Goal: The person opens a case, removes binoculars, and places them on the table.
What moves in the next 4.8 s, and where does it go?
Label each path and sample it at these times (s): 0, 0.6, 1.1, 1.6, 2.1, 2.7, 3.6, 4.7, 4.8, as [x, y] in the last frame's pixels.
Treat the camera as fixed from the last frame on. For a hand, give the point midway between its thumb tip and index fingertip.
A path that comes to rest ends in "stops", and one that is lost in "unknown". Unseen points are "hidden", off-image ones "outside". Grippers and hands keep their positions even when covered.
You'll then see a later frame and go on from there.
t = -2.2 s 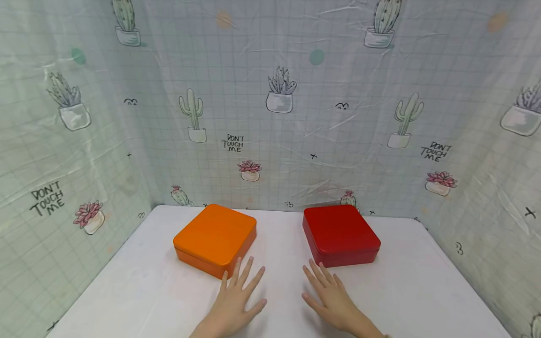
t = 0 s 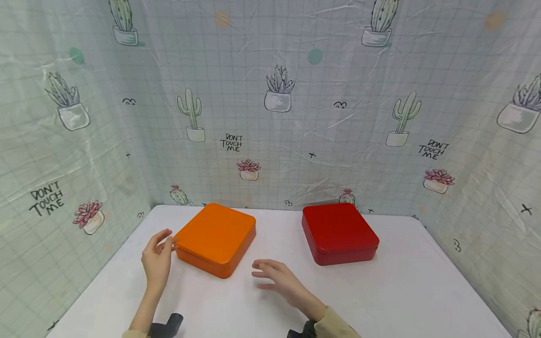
left hand: [167, 233] [152, 232] [158, 234] [163, 236] [168, 235] stops
right hand: [254, 264] [244, 260] [238, 259] [235, 258] [231, 257] [230, 258] [229, 260] [230, 257] [232, 256]

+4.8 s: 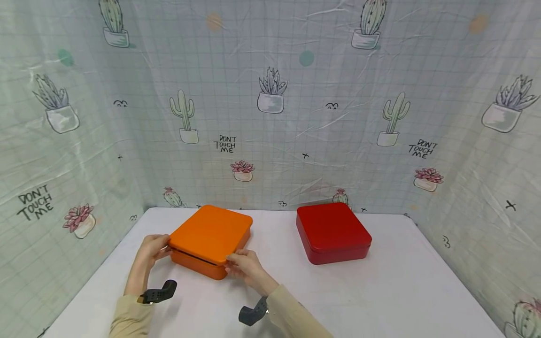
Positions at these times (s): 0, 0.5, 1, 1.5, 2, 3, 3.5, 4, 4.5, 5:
orange square tin lid: [211, 234] [212, 234] [213, 237] [220, 239] [233, 245] [259, 255] [271, 264] [275, 269] stops
left hand: [165, 240] [168, 242] [171, 250] [179, 256] [192, 264] [215, 270] [226, 274] [229, 279] stops
right hand: [226, 257] [232, 255] [237, 257] [249, 259] [266, 265] [295, 278] [308, 286] stops

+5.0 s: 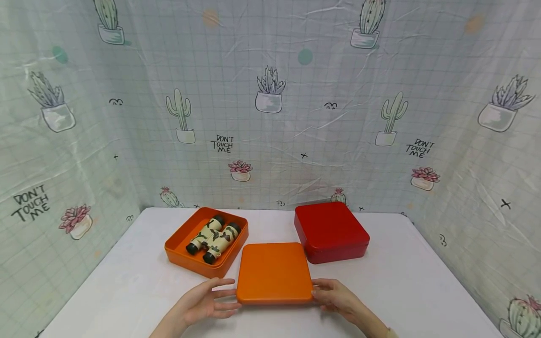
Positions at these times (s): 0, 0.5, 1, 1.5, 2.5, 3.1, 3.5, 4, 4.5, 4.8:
left hand: [227, 282] [227, 280] [226, 281] [228, 283] [217, 278] [207, 270] [197, 253] [187, 235] [187, 232] [192, 232]
right hand: [310, 288] [309, 287] [309, 287] [309, 287] [293, 281] [272, 276] [256, 272] [233, 269] [216, 271] [215, 274]

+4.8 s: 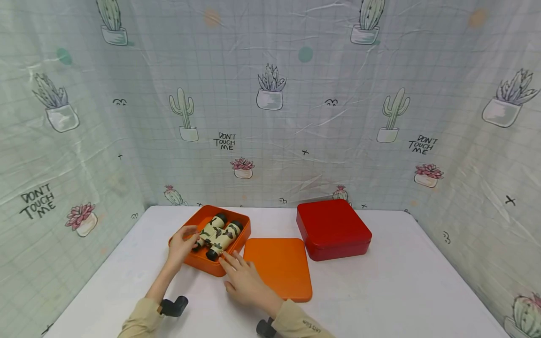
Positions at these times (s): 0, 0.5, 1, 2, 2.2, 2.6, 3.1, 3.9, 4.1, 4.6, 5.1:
camouflage binoculars: [216, 237] [216, 237] [217, 237] [217, 237] [217, 237] [215, 235] [213, 231] [200, 234] [196, 241] [188, 256] [183, 270]
left hand: [195, 231] [204, 237] [210, 238] [215, 238] [214, 239] [212, 236] [212, 235] [197, 240] [192, 246] [182, 260] [177, 277]

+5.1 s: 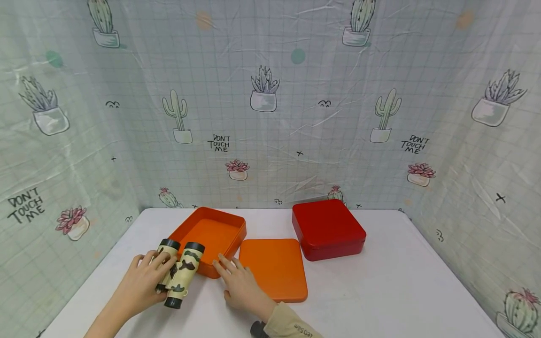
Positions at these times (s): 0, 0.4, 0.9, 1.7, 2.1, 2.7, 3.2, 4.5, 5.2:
camouflage binoculars: [176, 271] [173, 287] [176, 294] [178, 298] [177, 297] [177, 297] [172, 296] stops
left hand: [170, 278] [167, 293] [169, 300] [173, 305] [172, 305] [171, 305] [172, 306] [208, 291] [239, 282]
right hand: [216, 279] [216, 279] [216, 280] [215, 280] [215, 280] [216, 281] [222, 280] [259, 280] [290, 278]

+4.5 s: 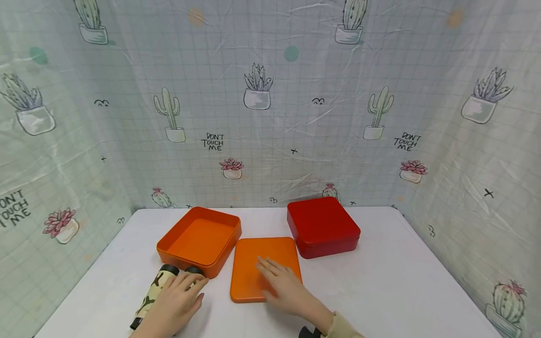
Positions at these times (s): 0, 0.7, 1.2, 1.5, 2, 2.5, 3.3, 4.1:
left hand: [204, 292] [236, 282] [260, 273] [275, 264] [284, 247] [287, 243] [292, 242] [293, 241]
right hand: [255, 279] [286, 277] [306, 272] [315, 264] [334, 250] [345, 229] [359, 223] [359, 230]

